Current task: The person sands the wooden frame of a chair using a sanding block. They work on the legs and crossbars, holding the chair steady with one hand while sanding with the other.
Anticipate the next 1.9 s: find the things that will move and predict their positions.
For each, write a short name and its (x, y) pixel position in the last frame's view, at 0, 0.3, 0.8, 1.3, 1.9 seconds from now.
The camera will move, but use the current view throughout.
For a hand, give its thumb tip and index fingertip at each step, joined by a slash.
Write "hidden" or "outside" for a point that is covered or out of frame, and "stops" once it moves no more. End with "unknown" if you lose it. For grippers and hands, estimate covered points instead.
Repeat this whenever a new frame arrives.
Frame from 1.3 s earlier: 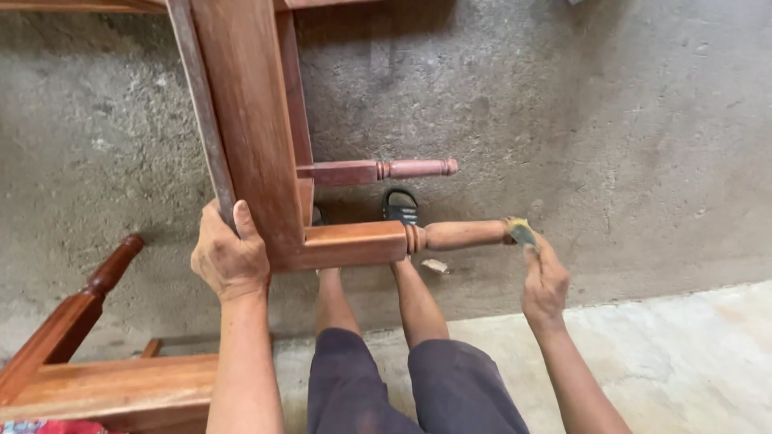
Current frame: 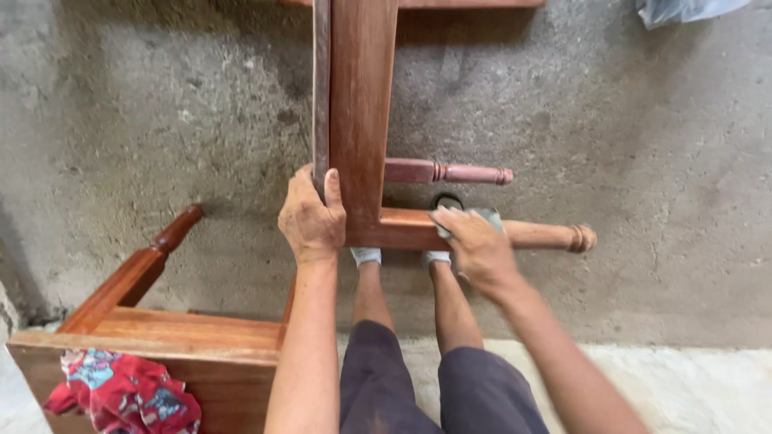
small green-yellow sanding block: (473, 221) (450, 220) (413, 219) (463, 215) (392, 215)
right hand: (456, 230)/(448, 210) (400, 227)/(393, 215) (417, 223)/(402, 212) (429, 230)/(418, 214) (399, 208)/(399, 205)

